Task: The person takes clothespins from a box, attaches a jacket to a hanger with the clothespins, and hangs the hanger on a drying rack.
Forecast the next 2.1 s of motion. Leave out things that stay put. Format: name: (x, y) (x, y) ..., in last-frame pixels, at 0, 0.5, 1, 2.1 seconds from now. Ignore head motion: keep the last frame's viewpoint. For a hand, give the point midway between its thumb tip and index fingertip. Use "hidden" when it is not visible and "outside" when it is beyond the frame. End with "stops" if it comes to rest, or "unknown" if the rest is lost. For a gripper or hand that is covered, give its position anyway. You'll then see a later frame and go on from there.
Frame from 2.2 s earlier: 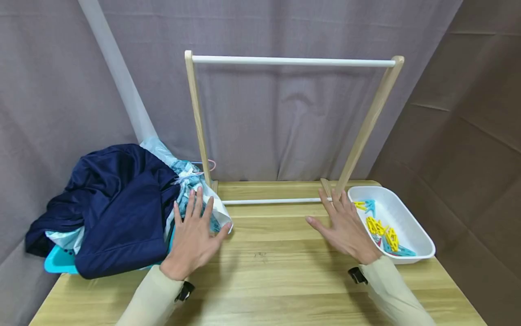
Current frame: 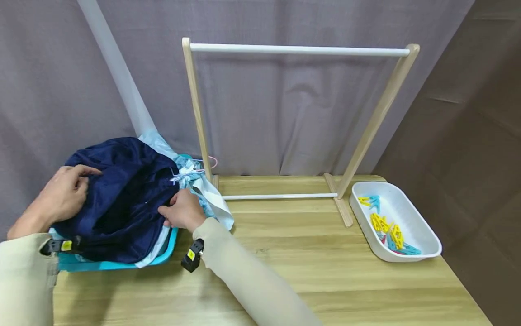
right hand: (173, 208) (166, 205) (165, 193) unknown

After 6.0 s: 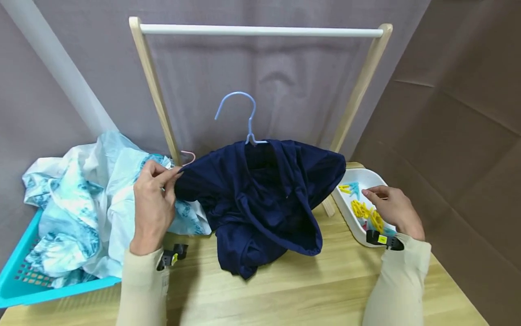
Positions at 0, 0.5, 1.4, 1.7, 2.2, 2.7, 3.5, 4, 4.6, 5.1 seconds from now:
yellow clothespin: hidden hidden (375, 183) (381, 165) (361, 153) (338, 157) (327, 154) (323, 147) stops
right hand: (372, 190) (364, 209) (379, 180) (380, 163) (372, 149) (353, 155) (340, 149) (363, 166) (362, 199) (362, 207)

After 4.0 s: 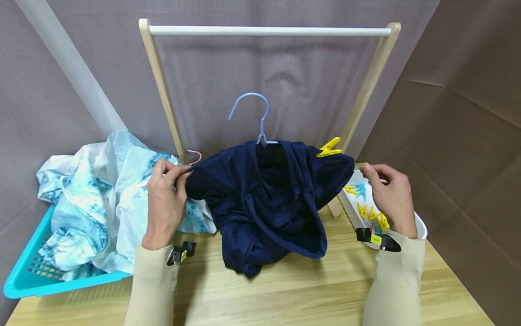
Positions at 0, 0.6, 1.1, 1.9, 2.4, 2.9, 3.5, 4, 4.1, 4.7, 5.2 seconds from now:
yellow clothespin: (329, 149) (328, 148) (330, 148) (329, 148) (328, 150) (328, 149) (327, 152) (326, 155) (326, 155) (330, 174) (349, 169)
yellow clothespin: hidden hidden hidden (363, 177) (264, 173) (203, 163) (194, 163) (194, 164) (194, 163) (195, 163) (235, 129)
left hand: (200, 167) (200, 169) (201, 169) (202, 170) (202, 171) (203, 172) (201, 172) (200, 172) (200, 172) (202, 170) (258, 207)
right hand: (369, 168) (368, 201) (368, 209) (369, 170) (267, 176) (206, 161) (201, 159) (347, 145) (346, 156) (343, 187) (359, 189)

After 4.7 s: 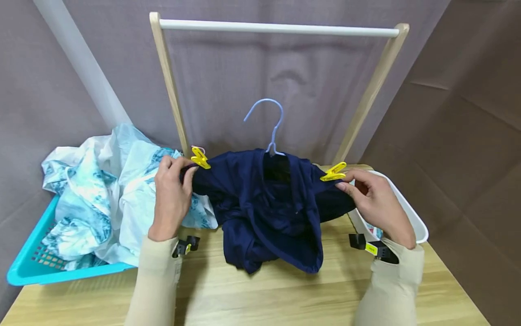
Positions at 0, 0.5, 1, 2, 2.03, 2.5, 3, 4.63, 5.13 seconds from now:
navy hooded jacket on a blue hanger: (267, 204) (279, 193) (281, 184) (242, 139) (241, 141) (244, 156) (227, 142) (241, 132) (230, 145)
yellow clothespin: (334, 173) (353, 169) (356, 165) (292, 102) (289, 104) (273, 127) (204, 132) (200, 126) (190, 127)
yellow clothespin: (199, 158) (240, 126) (240, 113) (191, 58) (191, 60) (216, 74) (216, 71) (276, 73) (272, 75)
left hand: (207, 165) (260, 204) (256, 209) (238, 189) (238, 191) unknown
right hand: (347, 187) (362, 189) (363, 184) (298, 132) (296, 134) (262, 161) (213, 172) unknown

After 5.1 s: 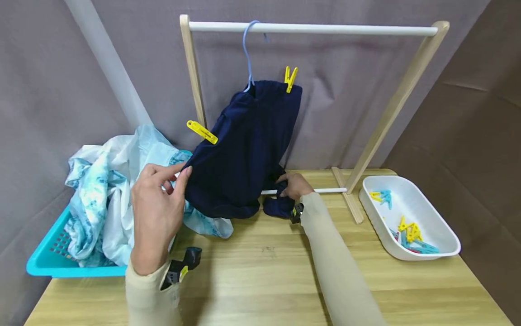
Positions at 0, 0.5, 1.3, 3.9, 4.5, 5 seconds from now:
navy hooded jacket on a blue hanger: (242, 152) (240, 150) (253, 149) stops
light blue patterned jacket on a pink hanger: (129, 196) (129, 196) (129, 196) (155, 197) (121, 198) (146, 245)
yellow clothespin: (202, 132) (200, 127) (215, 132) stops
left hand: (199, 165) (189, 162) (185, 189) (138, 200) (93, 197) (100, 239)
right hand: (287, 184) (270, 182) (250, 220) (181, 185) (165, 204) (211, 231)

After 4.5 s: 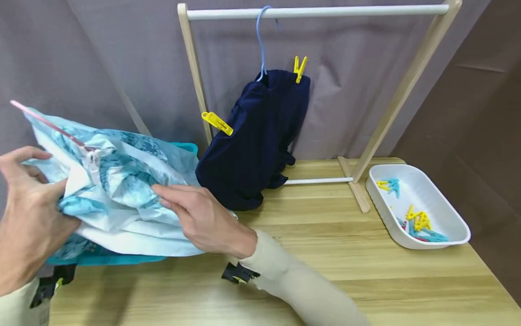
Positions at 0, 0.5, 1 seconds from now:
light blue patterned jacket on a pink hanger: (126, 190) (150, 235) (241, 251)
left hand: (101, 189) (107, 229) unknown
right hand: (168, 196) (214, 221) (303, 206)

